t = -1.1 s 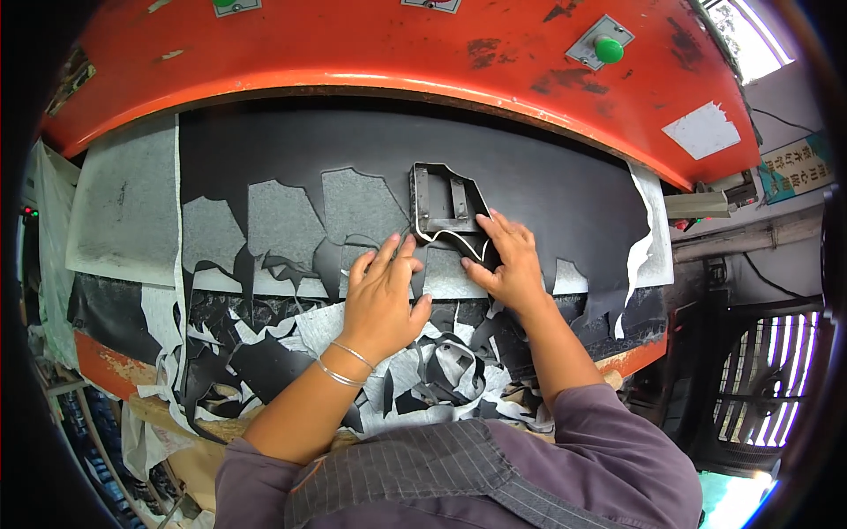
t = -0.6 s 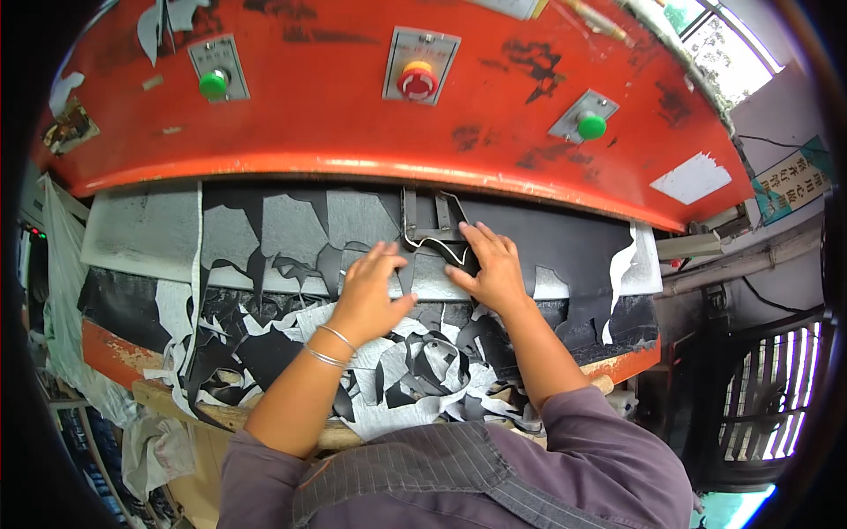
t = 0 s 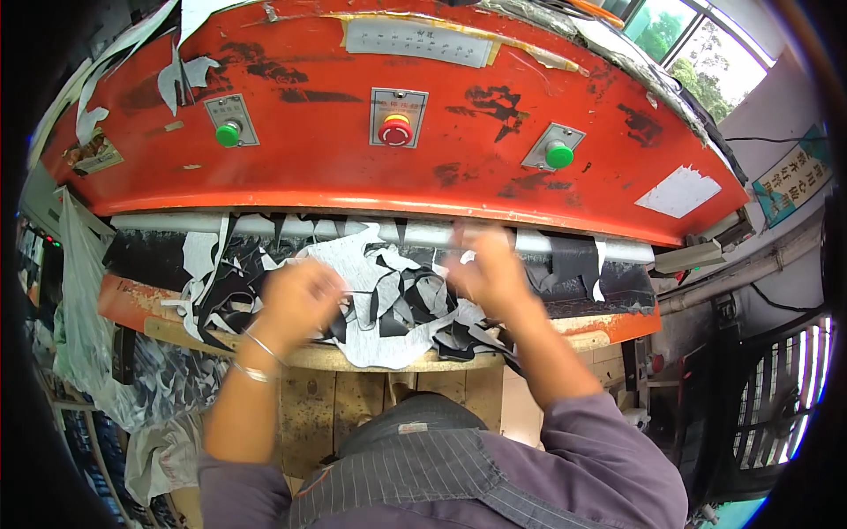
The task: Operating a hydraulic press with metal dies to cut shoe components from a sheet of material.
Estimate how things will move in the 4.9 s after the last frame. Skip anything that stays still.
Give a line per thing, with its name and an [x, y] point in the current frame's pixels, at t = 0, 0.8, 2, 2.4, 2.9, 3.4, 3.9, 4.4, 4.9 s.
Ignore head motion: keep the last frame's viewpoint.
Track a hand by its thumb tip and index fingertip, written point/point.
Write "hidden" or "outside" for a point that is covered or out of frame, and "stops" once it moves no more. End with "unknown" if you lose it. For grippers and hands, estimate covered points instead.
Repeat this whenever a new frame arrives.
metal cutting die: [424, 178] [426, 174] [471, 176] [474, 181] [473, 175] [473, 173] [472, 172] [472, 170] [431, 233]
white fabric offcut: hidden hidden [414, 201] [413, 207] [326, 254] stops
sliding press table with cutting board: [377, 251] [379, 241] [402, 239] [402, 239] [399, 233] [404, 235] [401, 253] [392, 237] [418, 224]
left hand: [344, 291]/[332, 288] [381, 373]/[371, 342] [400, 205]/[383, 177] [394, 198]/[384, 191] [283, 221]/[275, 214] [248, 101]/[231, 128] [382, 368]/[381, 341] [392, 359]/[387, 338] [426, 266]/[428, 210]
right hand: [444, 274]/[457, 233] [425, 248]/[431, 212] [482, 216]/[488, 183] [488, 219]/[497, 191] [483, 219]/[495, 185] [588, 84]/[622, 74] [422, 369]/[424, 346] [466, 218]/[478, 181] [428, 278]/[425, 255]

